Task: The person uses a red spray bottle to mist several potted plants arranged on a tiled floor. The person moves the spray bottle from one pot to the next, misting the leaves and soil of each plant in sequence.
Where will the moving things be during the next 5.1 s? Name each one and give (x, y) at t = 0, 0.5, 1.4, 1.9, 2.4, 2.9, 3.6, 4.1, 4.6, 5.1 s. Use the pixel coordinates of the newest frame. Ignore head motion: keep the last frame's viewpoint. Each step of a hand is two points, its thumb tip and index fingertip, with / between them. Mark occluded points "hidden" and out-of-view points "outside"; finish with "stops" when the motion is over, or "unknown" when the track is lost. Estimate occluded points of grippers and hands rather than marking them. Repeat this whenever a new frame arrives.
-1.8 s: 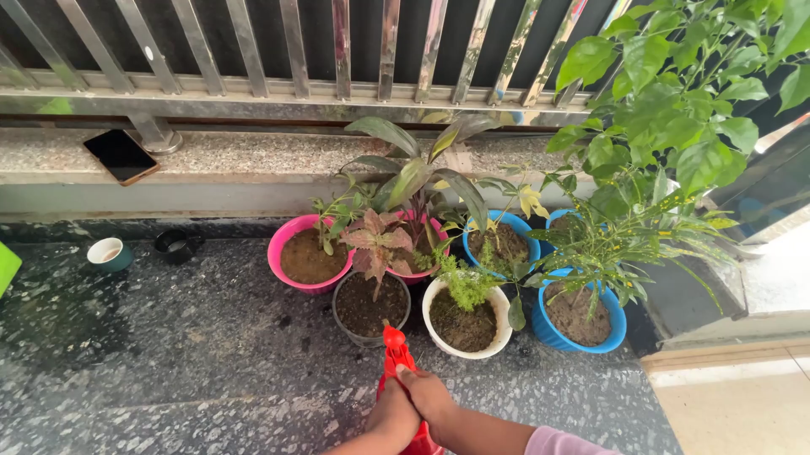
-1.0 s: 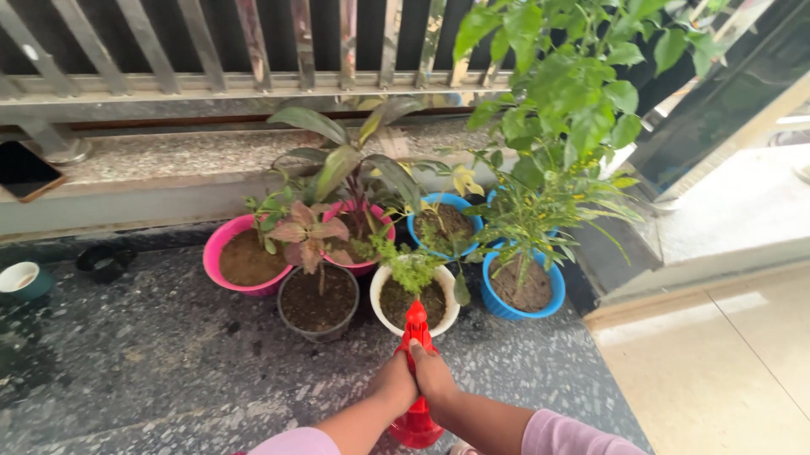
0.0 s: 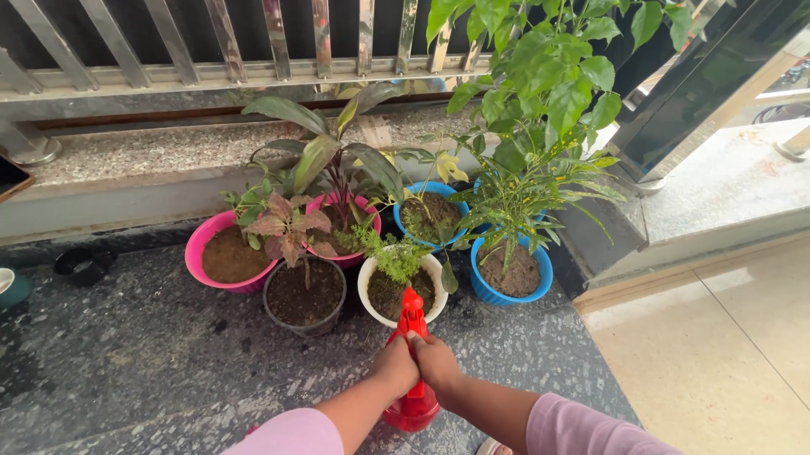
red spray bottle: (410, 369) (408, 367) (393, 368) (354, 316) (354, 314) (353, 314) (407, 347) (474, 297) (472, 286) (479, 277)
left hand: (416, 351)/(411, 345) (417, 360)/(412, 339) (397, 313)/(397, 324) (347, 256)/(351, 277) (349, 255)/(354, 273) (348, 256)/(353, 274) (414, 273)/(409, 291) (469, 241)/(480, 256) (466, 233)/(471, 245) (477, 241)/(473, 243)
right hand: (411, 330)/(404, 342) (410, 324)/(403, 339) (392, 317)/(382, 335) (354, 255)/(346, 275) (354, 256)/(344, 271) (353, 255)/(344, 272) (417, 274)/(409, 295) (474, 236)/(467, 266) (460, 228)/(462, 253) (455, 231)/(459, 254)

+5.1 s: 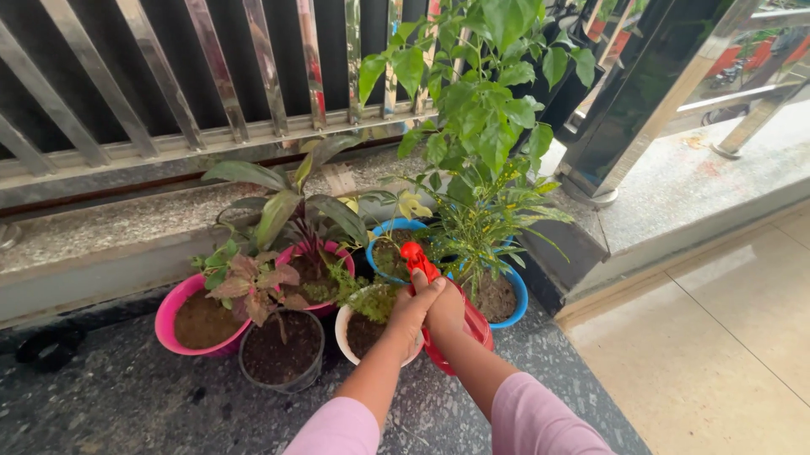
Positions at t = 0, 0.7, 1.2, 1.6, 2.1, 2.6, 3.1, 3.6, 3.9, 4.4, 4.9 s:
red spray bottle: (444, 315) (444, 318) (443, 317) (437, 352) (410, 417) (410, 410) (408, 406) (435, 378) (464, 369) (459, 365) (458, 360)
left hand: (436, 280)/(434, 281) (436, 282)/(438, 285) (431, 281)/(429, 288) (441, 301)/(430, 311) (429, 370)/(417, 381) (421, 366)/(403, 374) (420, 355)/(405, 367) (449, 329)/(442, 333) (473, 323)/(467, 329) (480, 328)/(475, 331) (482, 328)/(475, 331)
right hand: (415, 272)/(424, 293) (417, 276)/(425, 296) (413, 277)/(420, 294) (417, 300)/(418, 316) (402, 371)/(402, 388) (397, 368)/(394, 383) (400, 354)/(401, 376) (431, 322)/(430, 346) (456, 316)/(453, 332) (469, 320)/(462, 332) (472, 320)/(463, 333)

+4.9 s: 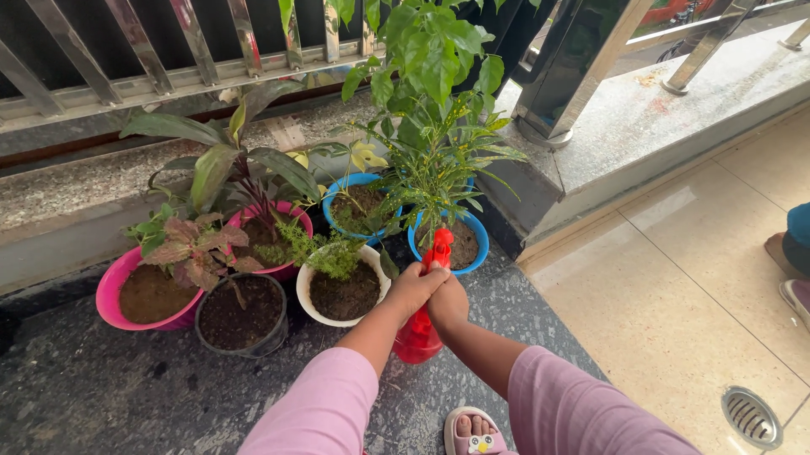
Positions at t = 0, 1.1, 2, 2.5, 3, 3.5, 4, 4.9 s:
red spray bottle: (424, 305) (407, 288) (348, 344) (291, 341) (286, 349) (274, 344) (278, 341) (323, 391)
left hand: (445, 271)/(439, 275) (404, 249)/(401, 254) (330, 263)/(329, 281) (281, 284)/(292, 290) (271, 287)/(286, 284) (251, 283)/(265, 299) (258, 287)/(271, 308) (328, 324)/(333, 330)
right hand: (436, 265)/(428, 278) (394, 250)/(396, 260) (319, 271)/(331, 287) (275, 289)/(286, 299) (276, 288)/(290, 307) (273, 273)/(279, 307) (268, 290)/(271, 313) (310, 327)/(301, 347)

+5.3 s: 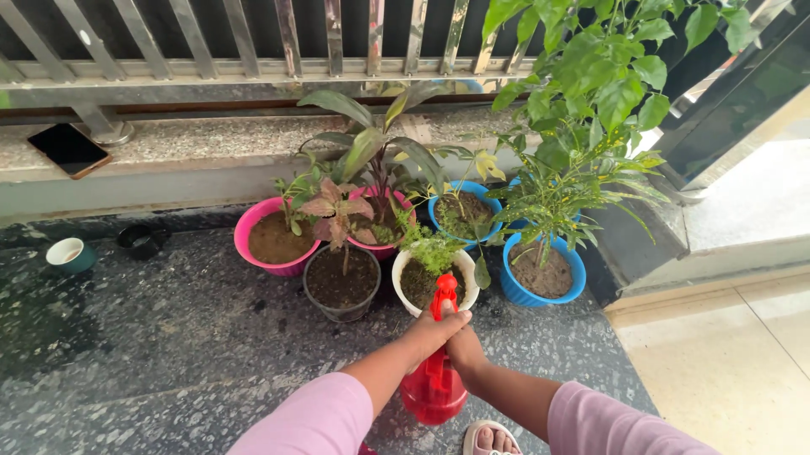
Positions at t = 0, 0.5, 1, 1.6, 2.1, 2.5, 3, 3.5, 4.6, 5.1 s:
red spray bottle: (435, 358) (432, 354) (405, 351) (363, 349) (366, 348) (370, 348) (315, 342) (293, 313) (295, 318) (329, 327)
left hand: (467, 313)/(459, 313) (459, 319)/(446, 325) (424, 310)/(417, 317) (369, 306)/(372, 315) (374, 307)/(373, 317) (375, 308)/(375, 321) (334, 278)/(334, 292) (303, 261)/(297, 271) (308, 263)/(304, 278) (335, 270)/(331, 289)
right hand: (450, 307)/(431, 324) (442, 318)/(432, 331) (408, 310)/(400, 326) (356, 321)/(362, 328) (363, 321)/(367, 328) (363, 319)/(367, 327) (319, 294)/(313, 307) (293, 266)/(287, 279) (299, 269)/(298, 284) (331, 282)/(333, 293)

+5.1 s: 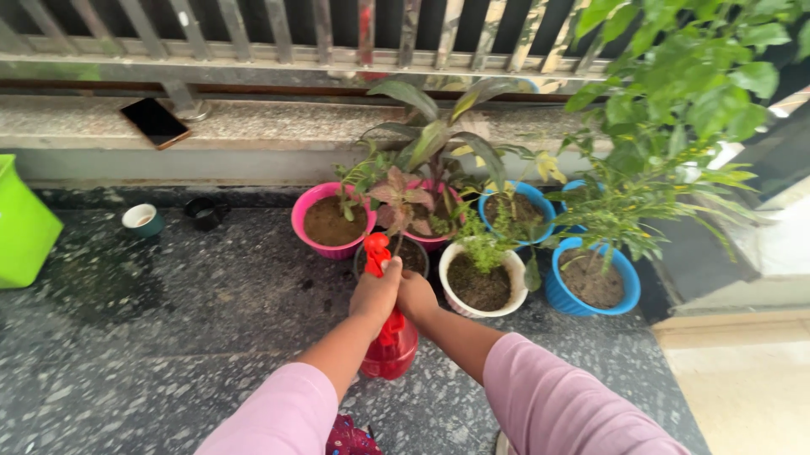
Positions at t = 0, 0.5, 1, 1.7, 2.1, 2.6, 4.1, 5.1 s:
red spray bottle: (383, 315) (435, 296) (453, 289) (449, 301) (449, 300) (449, 301) (509, 327) (544, 290)
left hand: (396, 260)/(387, 278) (463, 250)/(444, 266) (464, 246)/(453, 260) (459, 240)/(451, 265) (457, 241)/(451, 264) (459, 241)/(452, 264) (527, 275)/(516, 286) (537, 273)/(531, 272)
right hand: (388, 271)/(387, 282) (468, 237)/(446, 267) (475, 220)/(449, 257) (464, 242)/(449, 270) (463, 241)/(449, 272) (463, 243)/(451, 271) (512, 276)/(496, 293) (513, 266)/(514, 282)

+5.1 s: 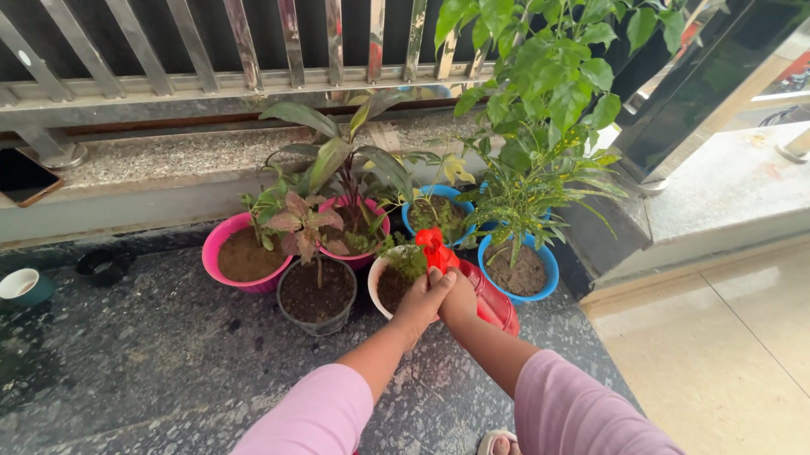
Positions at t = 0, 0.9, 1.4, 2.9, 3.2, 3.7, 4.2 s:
red spray bottle: (464, 288) (438, 345) (413, 358) (413, 359) (399, 368) (358, 368) (355, 374)
left hand: (451, 274)/(450, 272) (454, 315)/(445, 315) (445, 329)/(431, 333) (437, 329)/(426, 333) (419, 331)/(410, 334) (372, 334)/(367, 345) (369, 332)/(362, 347)
right hand: (433, 269)/(439, 284) (422, 302)/(425, 325) (418, 328)/(411, 346) (414, 327)/(414, 347) (394, 335)/(395, 348) (352, 337)/(357, 358) (350, 338)/(354, 356)

